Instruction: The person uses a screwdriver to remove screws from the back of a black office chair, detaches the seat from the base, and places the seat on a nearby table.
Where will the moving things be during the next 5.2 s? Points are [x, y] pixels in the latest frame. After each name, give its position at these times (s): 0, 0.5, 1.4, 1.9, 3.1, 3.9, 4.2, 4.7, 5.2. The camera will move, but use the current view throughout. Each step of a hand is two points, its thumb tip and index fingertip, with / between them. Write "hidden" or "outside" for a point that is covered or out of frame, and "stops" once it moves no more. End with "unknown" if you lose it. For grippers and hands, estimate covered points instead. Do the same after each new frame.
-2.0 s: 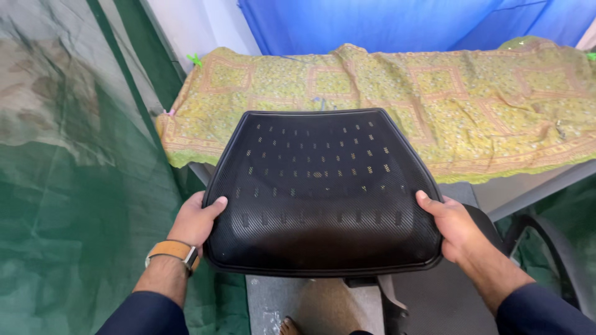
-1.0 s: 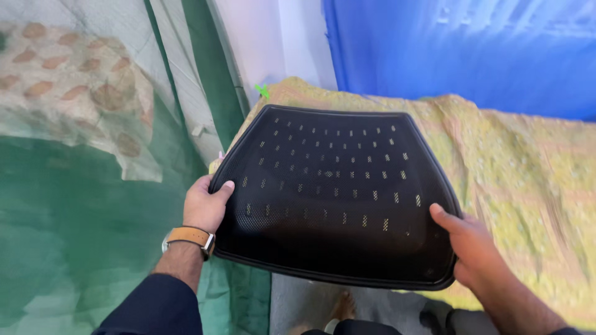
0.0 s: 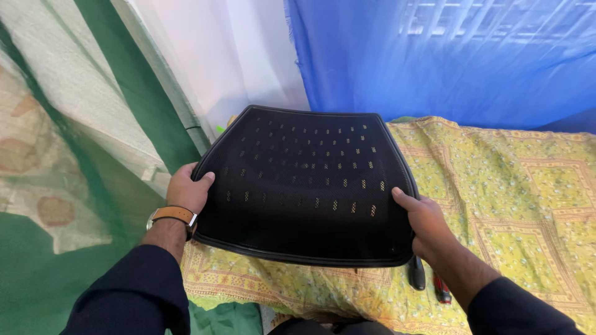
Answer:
black mesh chair seat: [304, 186] [300, 185] [300, 183] [296, 186] [317, 189] [331, 187] [333, 188] [335, 191] [333, 193]
left hand: [212, 174]/[202, 167] [215, 175]/[205, 166] [230, 199]/[209, 176] [267, 231]/[264, 208] [398, 266]/[392, 254] [368, 247]/[376, 244] [370, 247]/[379, 246] [377, 249]/[381, 254] [376, 259]/[384, 260]
right hand: [395, 189]/[386, 194] [386, 192]/[380, 196] [382, 194]/[371, 202] [415, 216]/[393, 219] [397, 279]/[391, 266] [396, 278]/[392, 268] [378, 278]/[367, 265] [358, 297]/[348, 290] [365, 299]/[358, 290]

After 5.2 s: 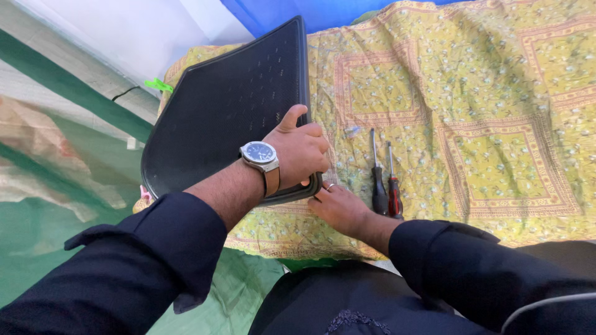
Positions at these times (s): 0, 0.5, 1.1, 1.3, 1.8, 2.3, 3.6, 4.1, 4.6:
black mesh chair seat: [233, 116] [230, 123] [223, 124] [223, 124] [221, 125] [219, 127] [231, 112] [222, 134] [228, 141]
left hand: [303, 177]/[312, 176] [304, 183]/[314, 177] [303, 186]/[316, 177] [305, 186]/[318, 177] [307, 188]/[318, 178] [310, 188]/[321, 178] [272, 212]/[269, 201] [177, 193]/[157, 193] [163, 173]/[153, 183]
right hand: [322, 213]/[315, 205] [325, 216]/[320, 208] [330, 213]/[326, 204] [332, 214]/[328, 204] [341, 220]/[330, 213] [337, 215]/[333, 209] [361, 145]/[362, 160] [338, 99]/[327, 120] [323, 109]/[328, 117]

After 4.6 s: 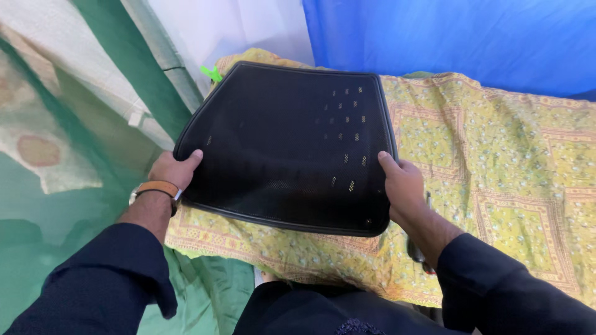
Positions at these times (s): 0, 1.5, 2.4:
black mesh chair seat: [289, 147] [302, 111] [287, 123]
left hand: [200, 151]/[178, 157] [209, 116]/[200, 123] [296, 215]/[302, 212]
right hand: [384, 153]/[378, 160] [407, 119]/[396, 137] [321, 208]/[315, 208]

